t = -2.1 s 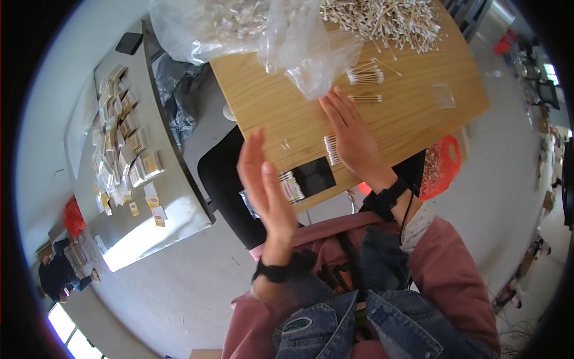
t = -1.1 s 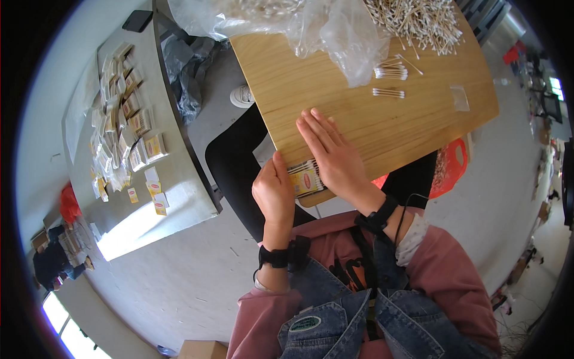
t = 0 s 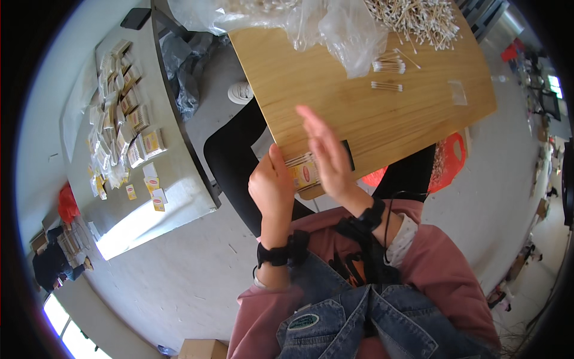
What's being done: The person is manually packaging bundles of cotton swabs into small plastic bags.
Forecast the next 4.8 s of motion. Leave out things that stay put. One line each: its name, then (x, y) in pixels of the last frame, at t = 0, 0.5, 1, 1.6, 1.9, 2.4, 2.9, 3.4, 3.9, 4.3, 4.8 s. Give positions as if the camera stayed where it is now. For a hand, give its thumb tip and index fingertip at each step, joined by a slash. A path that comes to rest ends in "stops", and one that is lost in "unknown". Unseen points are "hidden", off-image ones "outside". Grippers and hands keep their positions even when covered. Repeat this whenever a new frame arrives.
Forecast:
bunch of cotton swabs: (388, 65) (388, 65) (388, 65) (387, 83) (378, 97) (379, 101) (361, 119) (350, 124) (349, 127) (364, 124) (353, 130)
bunch of cotton swabs: hidden hidden hidden hidden (380, 75) (380, 75) (380, 75) (380, 75) (380, 75) (380, 75) (372, 85)
left hand: (275, 147)/(278, 164) (265, 154)/(269, 179) (234, 163)/(230, 165) (383, 93)/(391, 66) (374, 110)/(381, 96) (381, 118)/(381, 108) (356, 132)/(356, 125) (346, 138)/(347, 125) (367, 151)/(347, 107) unknown
right hand: (313, 139)/(306, 107) (325, 156)/(314, 123) (370, 117)/(380, 84) (390, 92)/(392, 72) (390, 109)/(389, 100) (391, 112)/(380, 93) (394, 106)/(387, 98) (364, 119)/(353, 107) (386, 104)/(383, 88) (371, 113)/(368, 105) (381, 99)/(382, 95)

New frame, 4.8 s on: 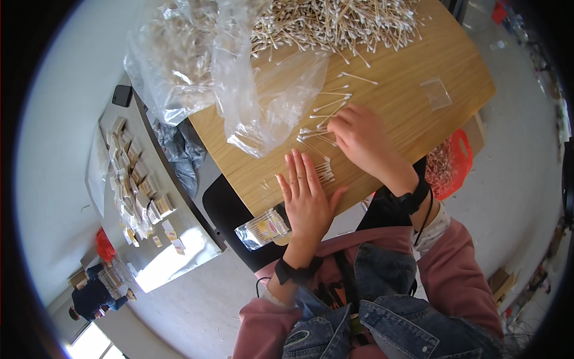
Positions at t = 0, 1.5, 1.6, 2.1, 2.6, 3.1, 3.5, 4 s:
bunch of cotton swabs: (317, 172) (314, 167) (318, 179) (316, 182) (315, 186) stops
left hand: (345, 187)/(303, 155) (351, 183)/(301, 149) (356, 196)/(308, 164) (359, 207)/(312, 173) (354, 210)/(315, 176) (352, 210)/(313, 177) (350, 209)/(312, 177) (357, 211)/(307, 176)
right hand: (338, 133)/(336, 131) (345, 134)/(340, 126) (345, 140)/(340, 131) (348, 170)/(343, 158) (342, 193)/(336, 185) (341, 194)/(338, 190) (340, 194)/(336, 187) (362, 171)/(362, 166)

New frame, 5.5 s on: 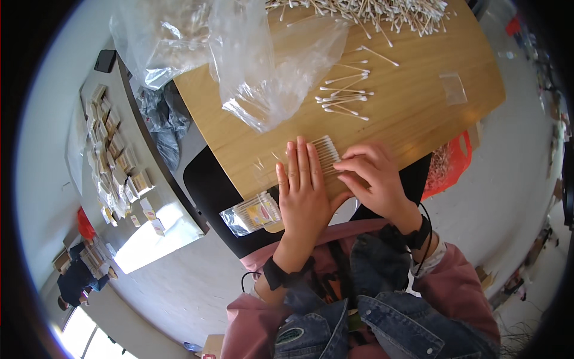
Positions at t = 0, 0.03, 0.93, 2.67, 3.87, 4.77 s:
bunch of cotton swabs: (318, 158) (319, 157) (321, 158) (321, 159) (312, 170) (300, 185)
right hand: (347, 170)/(343, 163) (345, 171)/(342, 165) (362, 164)/(352, 166) (350, 147)/(344, 150) (337, 136)/(334, 103) (298, 153)/(284, 125)

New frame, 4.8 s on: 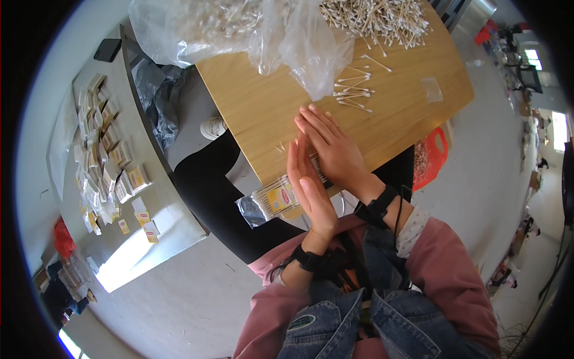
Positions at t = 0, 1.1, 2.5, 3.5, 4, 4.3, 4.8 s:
small clear bag with yellow label: (268, 201) (279, 195) (273, 197) (283, 194) stops
bunch of cotton swabs: (320, 168) (290, 188) (280, 194) hidden hidden hidden hidden
bunch of cotton swabs: (352, 91) (352, 91) (352, 91) (352, 90) (341, 107) (348, 117) (352, 121)
left hand: (303, 177)/(293, 139) (255, 170)/(263, 187) (239, 176)/(249, 193) (256, 171)/(250, 166) (338, 126)/(331, 93) (339, 131)/(340, 113) (342, 134)/(343, 109)
right hand: (311, 144)/(300, 117) (297, 159)/(280, 132) (306, 166)/(290, 138) (352, 105)/(366, 62) (350, 116)/(348, 105) (379, 107)/(378, 93) (366, 77)/(375, 74)

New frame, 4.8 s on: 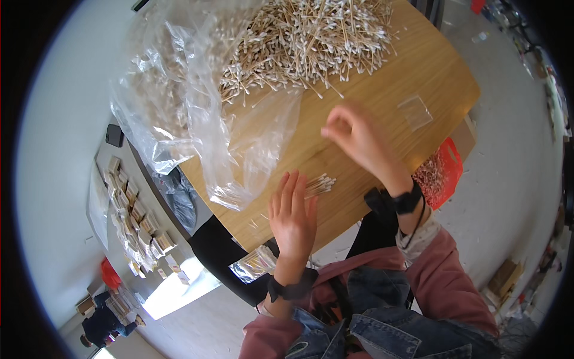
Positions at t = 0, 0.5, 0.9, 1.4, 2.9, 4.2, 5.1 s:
left hand: (311, 197)/(303, 176) (314, 204)/(303, 183) (345, 204)/(307, 172) unknown
right hand: (326, 131)/(335, 124) (345, 143)/(346, 139) (328, 164)/(322, 162) (352, 174)/(346, 167) (353, 167)/(343, 145) (336, 183)/(326, 169) (352, 193)/(349, 198)

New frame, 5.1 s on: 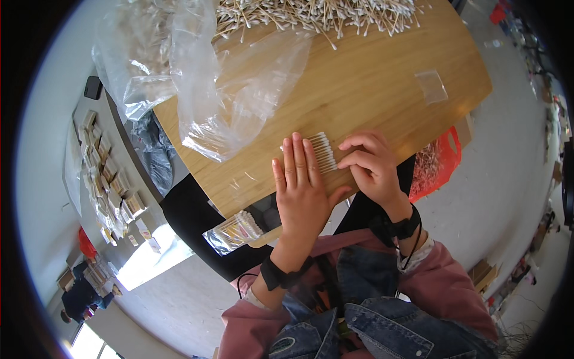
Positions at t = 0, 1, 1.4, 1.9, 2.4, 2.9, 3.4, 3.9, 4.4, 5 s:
bunch of cotton swabs: (314, 155) (315, 156) (314, 156) (315, 155) (315, 155) (313, 156) (313, 156) (313, 159) (308, 162) (309, 170)
right hand: (352, 160)/(349, 165) (352, 158)/(343, 159) (351, 157)/(342, 155) (350, 156)/(338, 151) (351, 154)/(335, 145) (348, 151)/(333, 141) (347, 150)/(334, 141) (350, 146)/(347, 133) (315, 154)/(313, 144) (415, 150)/(418, 126)

